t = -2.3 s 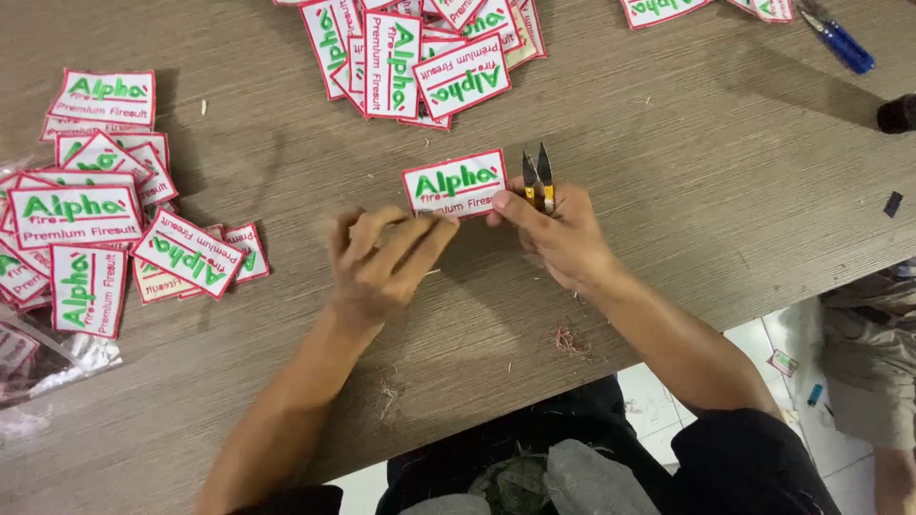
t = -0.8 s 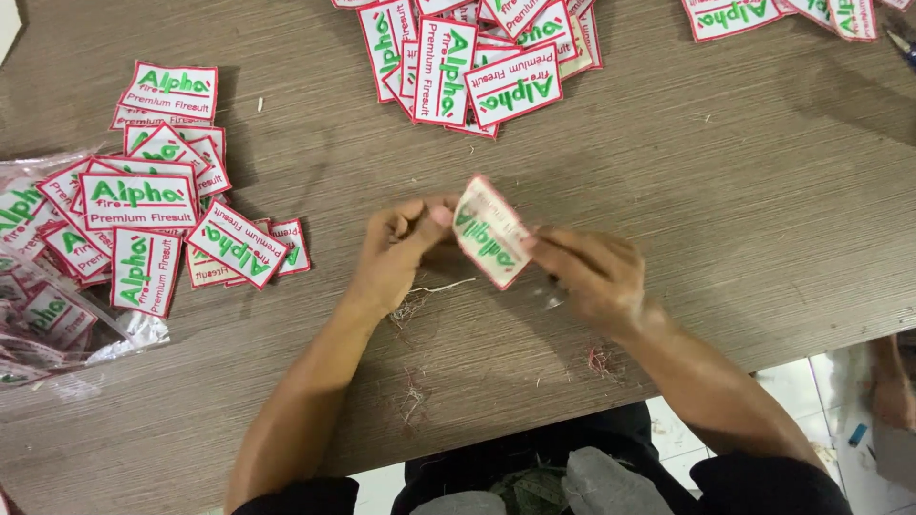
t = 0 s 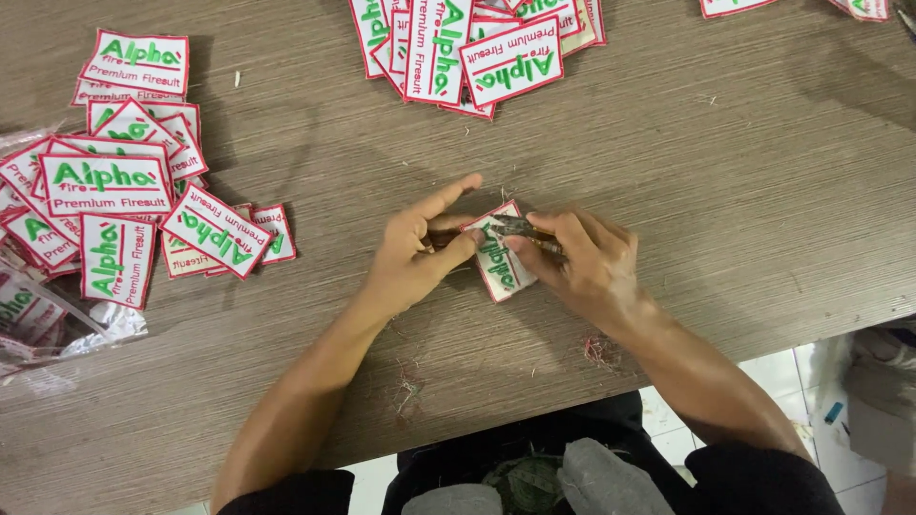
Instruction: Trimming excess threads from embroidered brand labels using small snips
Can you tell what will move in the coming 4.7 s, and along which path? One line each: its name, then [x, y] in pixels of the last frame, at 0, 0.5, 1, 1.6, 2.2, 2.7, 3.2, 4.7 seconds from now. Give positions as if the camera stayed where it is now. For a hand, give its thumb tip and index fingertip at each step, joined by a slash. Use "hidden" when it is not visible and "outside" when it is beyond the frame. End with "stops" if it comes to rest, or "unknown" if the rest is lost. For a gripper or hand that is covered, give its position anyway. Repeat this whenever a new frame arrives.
yellow-handled thread snips: [524, 230] [564, 219] [569, 218] [591, 197] [601, 224] [601, 212] [545, 276] [553, 228]
red-edged Alpha label: [501, 252] [511, 264] [505, 241] [523, 215] [525, 232] [505, 231] [515, 218] [497, 196]
left hand: [484, 232]/[482, 169] [489, 252]/[490, 183] [488, 222]/[489, 196] [493, 235]/[495, 229] [450, 195]/[438, 149] [486, 233]/[480, 226] [493, 237]/[502, 235] [489, 227]/[490, 193]
right hand: [516, 239]/[536, 225] [519, 240]/[534, 203] [522, 235]/[531, 227] [537, 195]/[542, 211] [545, 228]/[549, 222] [560, 209]/[559, 209] [544, 261]/[531, 236] [539, 236]/[564, 218]

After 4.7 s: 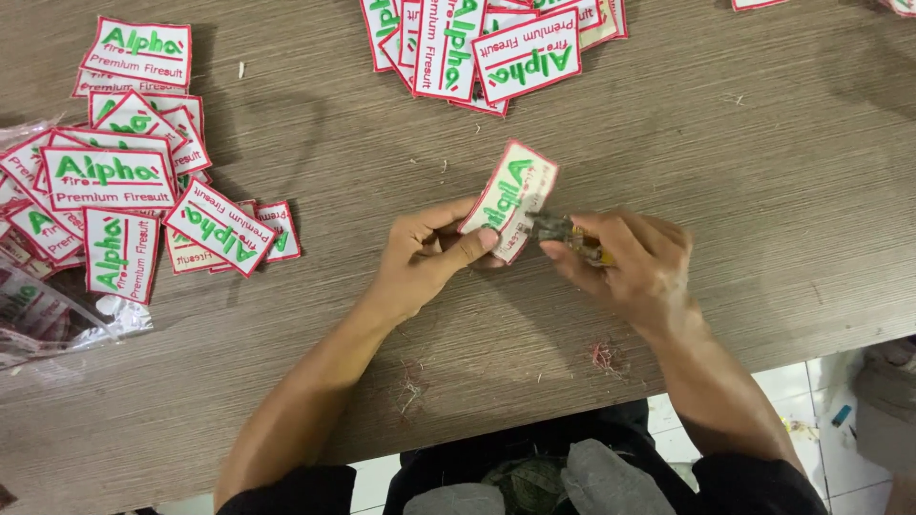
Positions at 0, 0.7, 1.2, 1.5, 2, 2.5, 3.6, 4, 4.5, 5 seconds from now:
yellow-handled thread snips: [567, 236] [567, 244] [587, 239] [607, 232] [552, 233] [547, 248] [558, 241] [565, 245] [645, 197] [633, 196]
red-edged Alpha label: [510, 202] [510, 196] [538, 202] [550, 193] [521, 191] [534, 218] [545, 233] [544, 234] [558, 250] [551, 233]
left hand: [501, 235]/[503, 198] [484, 211]/[490, 189] [500, 216]/[502, 203] [491, 210]/[499, 211] [501, 223]/[507, 221] [496, 228]/[504, 230] [502, 236]/[511, 228] [501, 234]/[510, 228] [513, 251]/[523, 248] [499, 237]/[514, 227]
right hand: [553, 243]/[579, 225] [544, 249]/[570, 230] [545, 231]/[581, 238] [555, 222]/[595, 234] [533, 238]/[560, 226] [533, 250]/[553, 232] [545, 245]/[562, 234] [551, 249]/[567, 239] [603, 182]/[596, 184] [672, 166]/[637, 138]

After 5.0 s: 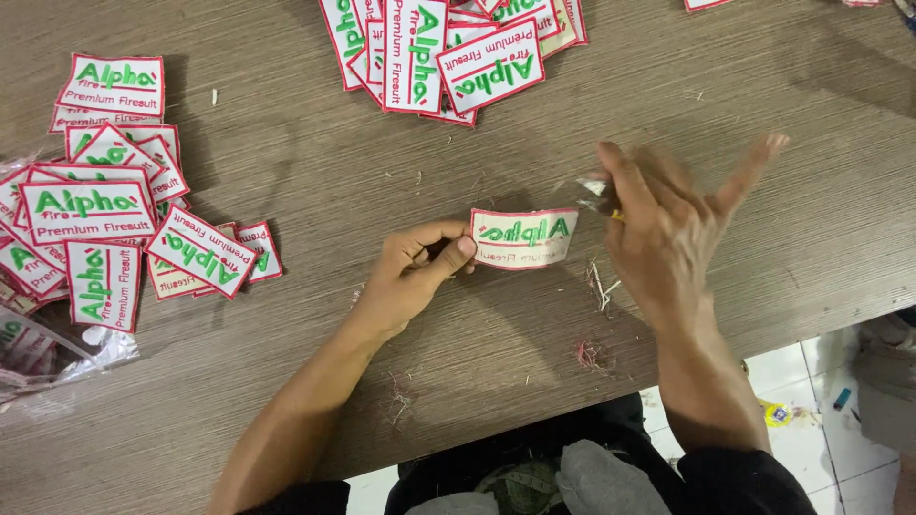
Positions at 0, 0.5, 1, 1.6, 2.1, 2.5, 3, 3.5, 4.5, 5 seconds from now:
yellow-handled thread snips: [601, 196] [584, 212] [595, 230] [581, 288] [585, 234] [580, 227] [729, 136] [689, 78] outside outside
red-edged Alpha label: [522, 237] [495, 201] [504, 238] [489, 238] [491, 239] [492, 241] [623, 106] outside hidden hidden
left hand: [473, 244]/[488, 234] [448, 214]/[461, 213] [487, 252]/[474, 232] [473, 238]/[467, 196] [474, 242]/[471, 200] [475, 243]/[472, 203] [462, 231]/[463, 200] [472, 241]/[481, 217] [478, 266]/[498, 234] [278, 157]/[228, 112]
right hand: [637, 166]/[599, 141] [589, 185]/[578, 172] [527, 239]/[533, 215] [536, 267]/[521, 258] [550, 221]/[535, 204] [536, 225]/[529, 225] [674, 130]/[675, 128] [690, 24]/outside outside outside

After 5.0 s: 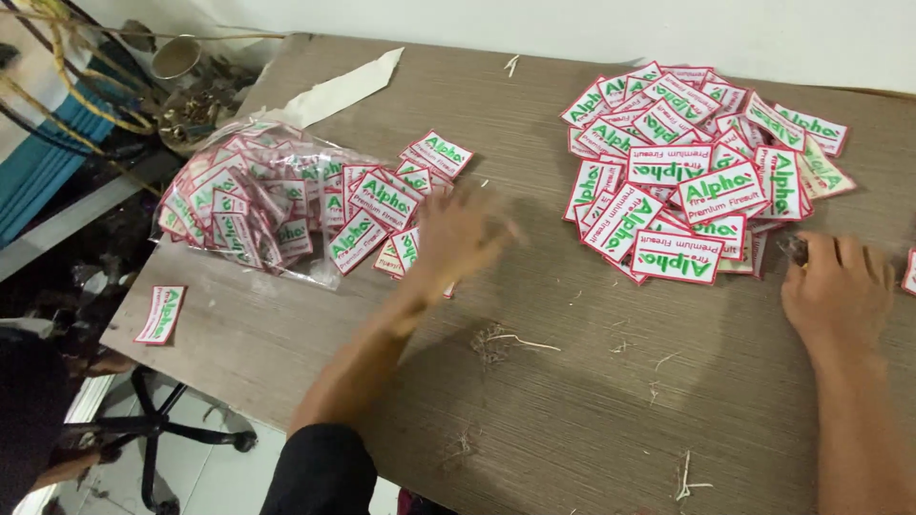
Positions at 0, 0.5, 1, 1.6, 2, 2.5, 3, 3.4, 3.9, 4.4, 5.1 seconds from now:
yellow-handled thread snips: [794, 250] [795, 252] [799, 258] [803, 261] [804, 261] [811, 263] [807, 264] [713, 295] [665, 325] stops
red-edged Alpha label: [386, 197] [434, 223] [485, 250] [481, 253] [481, 253] [478, 253] [449, 214] [539, 260] [567, 303] [539, 266] [587, 297]
red-edged Alpha label: hidden hidden hidden hidden hidden hidden hidden [574, 265] [611, 299] [611, 323] [590, 337]
red-edged Alpha label: [439, 154] [539, 208] [552, 217] stops
left hand: [516, 232]/[505, 197] [533, 262]/[534, 229] [475, 221]/[471, 217] [470, 231]/[471, 221] [406, 188]/[424, 203] [482, 263]/[465, 202] [448, 213]/[438, 228] [538, 255]/[541, 237] [511, 252]/[568, 271] [517, 247]/[541, 252] [571, 307]/[577, 274]
right hand: [802, 267]/[806, 240] [804, 269]/[801, 241] [803, 276]/[798, 242] [802, 274]/[801, 242] [804, 273]/[795, 240] [804, 265]/[798, 240] [801, 269]/[796, 239] [680, 285]/[667, 289] [638, 318]/[637, 324] [637, 315]/[634, 308] [632, 311]/[634, 313]

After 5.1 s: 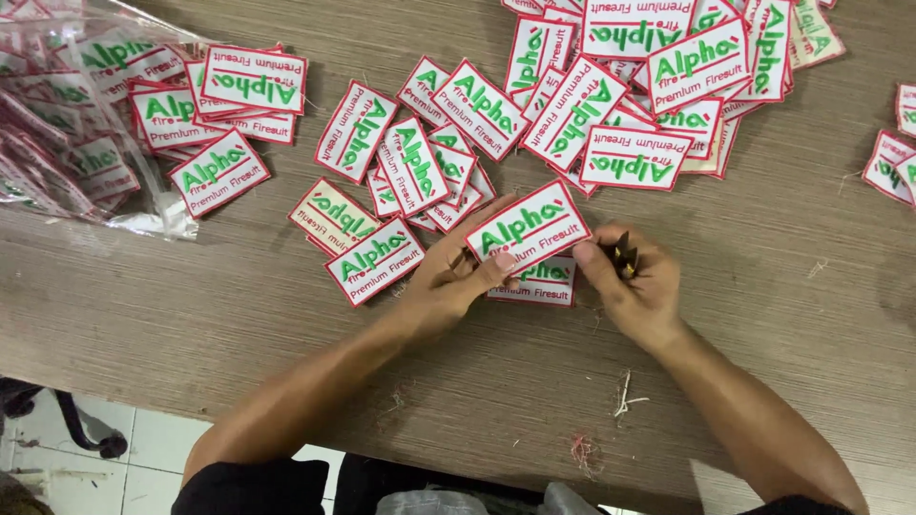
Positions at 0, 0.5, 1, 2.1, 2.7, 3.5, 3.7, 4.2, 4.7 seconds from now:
yellow-handled thread snips: [624, 257] [609, 266] [593, 275] [542, 296] [543, 295] hidden hidden hidden hidden
red-edged Alpha label: [528, 230] [475, 235] [490, 266] [471, 262] [467, 260] [479, 267] [479, 267] [480, 267] [472, 264]
left hand: [510, 262]/[516, 206] [504, 246]/[492, 230] [529, 278]/[516, 264] [508, 277]/[489, 286] [507, 281]/[478, 289] [511, 292]/[486, 297] [511, 293]/[487, 298] [510, 292]/[487, 297] [505, 274]/[487, 293]
right hand: [583, 244]/[584, 244] [609, 252]/[575, 241] [544, 269]/[542, 271] [548, 297]/[537, 316] [549, 298]/[538, 323] [540, 295]/[531, 320] [538, 295]/[530, 321] [538, 295]/[532, 322] [541, 298]/[528, 312]

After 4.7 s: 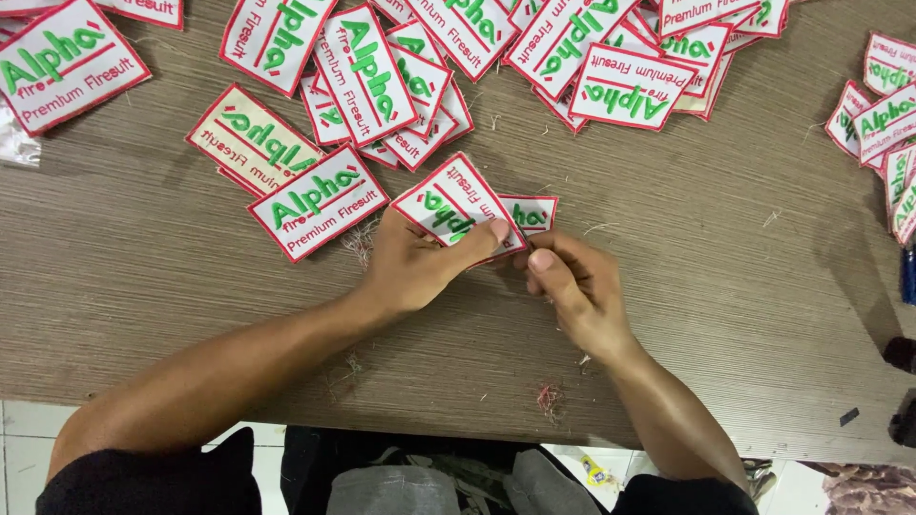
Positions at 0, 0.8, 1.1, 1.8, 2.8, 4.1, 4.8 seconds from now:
yellow-handled thread snips: hidden hidden [536, 241] hidden hidden [561, 245] hidden
red-edged Alpha label: [458, 210] [463, 219] [459, 213] [468, 224] [472, 229] [470, 224] [484, 240]
left hand: [503, 225]/[482, 248] [496, 243]/[496, 235] [490, 228]/[492, 224] [503, 243]/[494, 250] [511, 245]/[501, 250] [497, 244]/[485, 251] [499, 225]/[492, 233]
right hand: [535, 252]/[514, 266] [530, 243]/[509, 267] [558, 241]/[520, 252] [550, 238]/[519, 242] [552, 231]/[526, 253] [548, 252]/[538, 241] [546, 240]/[524, 246]

